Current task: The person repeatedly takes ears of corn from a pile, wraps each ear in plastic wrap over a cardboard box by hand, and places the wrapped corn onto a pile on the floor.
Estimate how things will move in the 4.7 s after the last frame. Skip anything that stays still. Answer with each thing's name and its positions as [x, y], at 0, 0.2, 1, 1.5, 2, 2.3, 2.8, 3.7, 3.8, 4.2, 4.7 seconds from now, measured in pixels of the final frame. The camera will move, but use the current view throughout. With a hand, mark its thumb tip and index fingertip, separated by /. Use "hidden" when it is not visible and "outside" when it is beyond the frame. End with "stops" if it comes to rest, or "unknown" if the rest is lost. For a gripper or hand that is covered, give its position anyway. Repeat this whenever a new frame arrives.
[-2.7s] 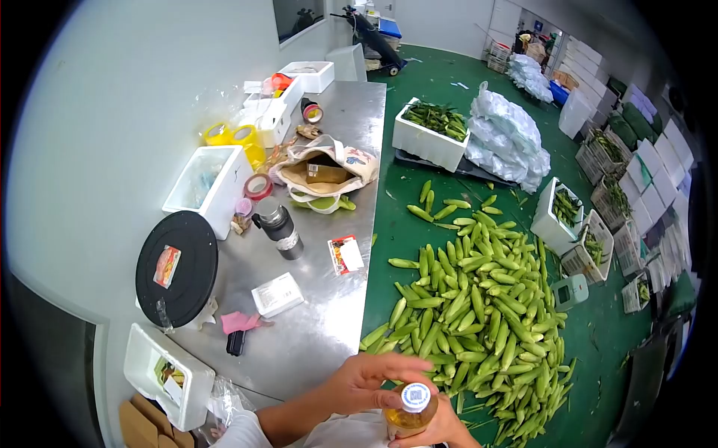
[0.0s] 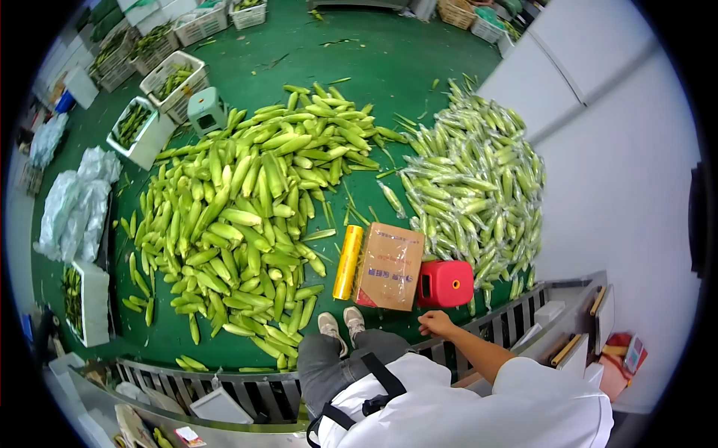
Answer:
cardboard box: [389, 267] [389, 267] [389, 267] [389, 267] [389, 267] [389, 267] [389, 267] [382, 268] [379, 268] [364, 268] [366, 268]

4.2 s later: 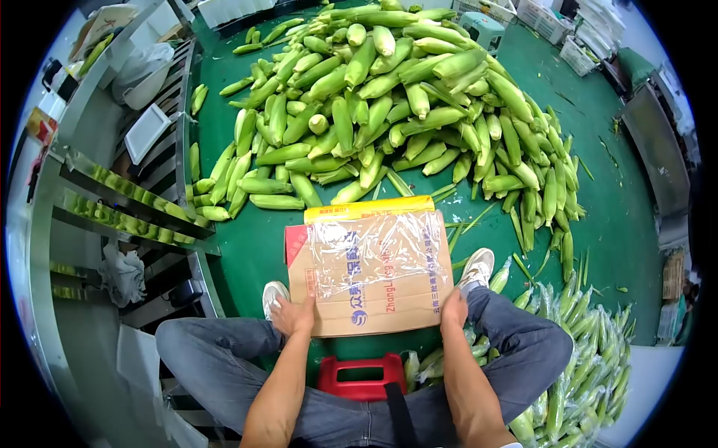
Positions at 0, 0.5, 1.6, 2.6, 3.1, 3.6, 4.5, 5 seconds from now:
ear of corn in green husk: hidden hidden [387, 182] [363, 289] [370, 296] [386, 299] [375, 316] [369, 260]
left hand: [313, 294]/[281, 292] [327, 286]/[321, 289] [321, 324]/[318, 323] [330, 268]/[333, 263] [307, 319]/[309, 313] [362, 315]/[362, 283] [354, 327]/[355, 304] [359, 256]/[350, 233]
right hand: [454, 283]/[457, 293] [443, 281]/[443, 278] [389, 183]/[391, 193] [398, 301]/[388, 280] [411, 305]/[400, 286] [424, 311]/[437, 290] [390, 322]/[395, 303] [378, 228]/[384, 223]

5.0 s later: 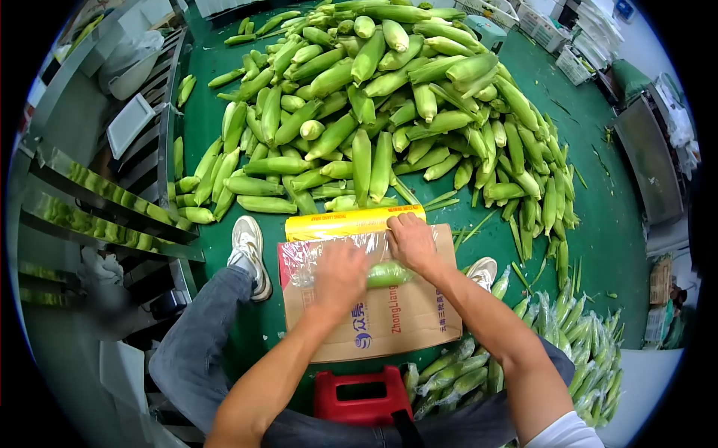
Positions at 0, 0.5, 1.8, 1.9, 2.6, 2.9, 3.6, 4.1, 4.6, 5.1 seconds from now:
ear of corn in green husk: [376, 276] [382, 332] hidden hidden hidden hidden hidden hidden hidden hidden
ear of corn in green husk: [381, 167] [381, 167] [381, 167] [381, 167] [381, 167] [385, 174] [374, 303] [378, 304] [368, 357] [362, 261]
left hand: [366, 271]/[356, 246] [377, 343]/[384, 327] [336, 309]/[335, 306] [328, 308]/[327, 306] [315, 344]/[317, 339] [314, 345]/[315, 340] [352, 323]/[343, 297] [340, 313]/[349, 296] [347, 362]/[345, 342] [366, 273]/[363, 250]
right hand: [386, 239]/[391, 234] [376, 278]/[381, 258] [497, 323]/[516, 312] [426, 291]/[445, 269] [393, 174]/[402, 179] [381, 189]/[386, 188] [388, 310]/[391, 281] [436, 292]/[434, 293] [389, 362]/[393, 336] [369, 238]/[378, 242]

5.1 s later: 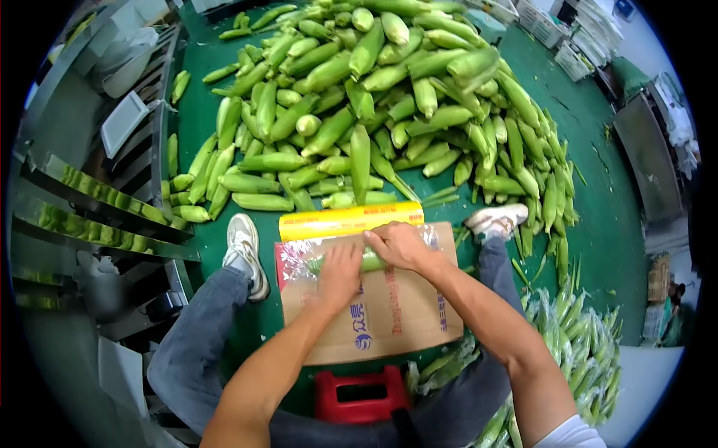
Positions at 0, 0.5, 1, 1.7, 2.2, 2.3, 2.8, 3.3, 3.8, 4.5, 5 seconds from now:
ear of corn in green husk: [361, 261] [385, 414] [514, 405] hidden hidden hidden hidden hidden hidden hidden hidden
ear of corn in green husk: [360, 164] [360, 164] [360, 164] [360, 164] [360, 164] [360, 164] [348, 267] [369, 305] [380, 310] [380, 302] [374, 349]
left hand: [366, 274]/[363, 250] [387, 409]/[396, 406] [434, 374]/[426, 360] [323, 324]/[318, 322] [315, 359]/[317, 350] [316, 358]/[318, 350] [317, 359]/[316, 355] [363, 312]/[352, 289] [347, 319]/[352, 294] [349, 320]/[352, 292] [358, 358]/[357, 329]
right hand: [369, 237]/[378, 242] [389, 328]/[386, 313] [549, 396]/[538, 414] [448, 275]/[448, 272] [453, 289]/[463, 287] [414, 204]/[427, 203] [372, 279]/[365, 245] [386, 316]/[381, 286] [455, 307]/[454, 313] [429, 292]/[426, 296] [394, 353]/[398, 331]

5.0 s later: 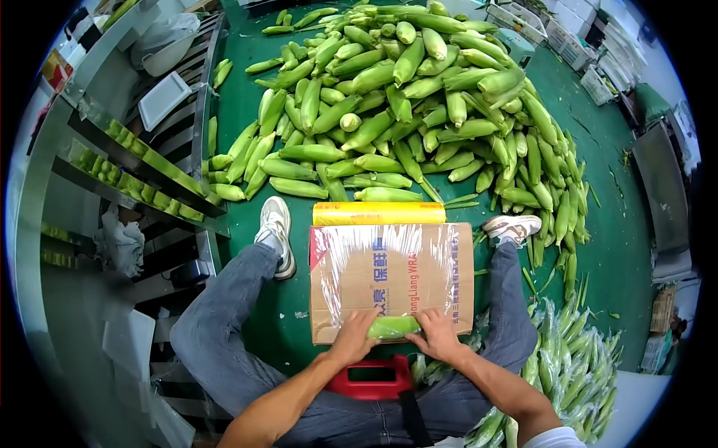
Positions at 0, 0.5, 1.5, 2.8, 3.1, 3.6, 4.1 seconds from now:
ear of corn in green husk: [393, 327] [389, 221] [417, 349] [484, 418] hidden hidden hidden
left hand: [376, 335]/[379, 307] [388, 240]/[393, 218] [391, 359]/[402, 343] [488, 370]/[484, 369] [399, 311]/[399, 306] [344, 294]/[348, 294] [331, 326]/[335, 322]
right hand: [410, 334]/[416, 313] [398, 218]/[401, 217] [396, 264]/[399, 254] [489, 437]/[478, 438] outside/[544, 435] [437, 251]/[440, 237] [467, 305]/[468, 303]

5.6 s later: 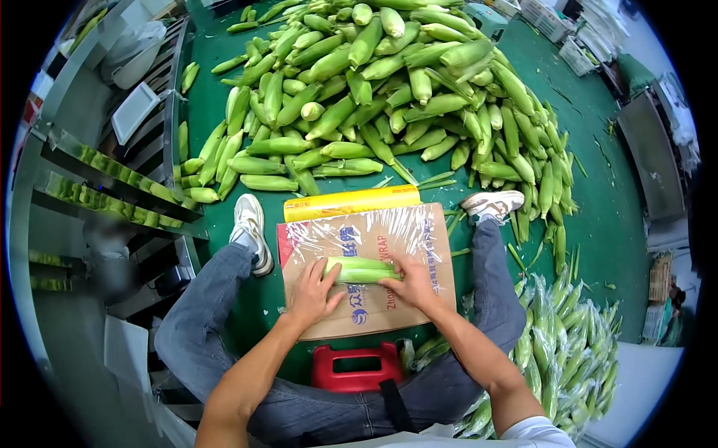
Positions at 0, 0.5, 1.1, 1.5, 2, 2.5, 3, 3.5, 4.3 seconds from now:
ear of corn in green husk: [361, 270] [367, 271] [361, 301] [368, 245] [379, 348] hidden hidden hidden hidden
left hand: [336, 285]/[338, 262] [331, 286]/[338, 262] [336, 302]/[336, 277] [347, 252]/[356, 233] [359, 346]/[367, 348] [338, 278]/[327, 264] [314, 293]/[313, 292] [322, 313]/[322, 309] [352, 260]/[346, 256]
right hand: [383, 283]/[395, 258] [426, 267]/[425, 275] [386, 291]/[389, 276] [358, 233]/[361, 227] [390, 336]/[378, 310] [536, 411]/[549, 399] [413, 268]/[419, 264] [451, 111]/[440, 126] [382, 288]/[382, 261]

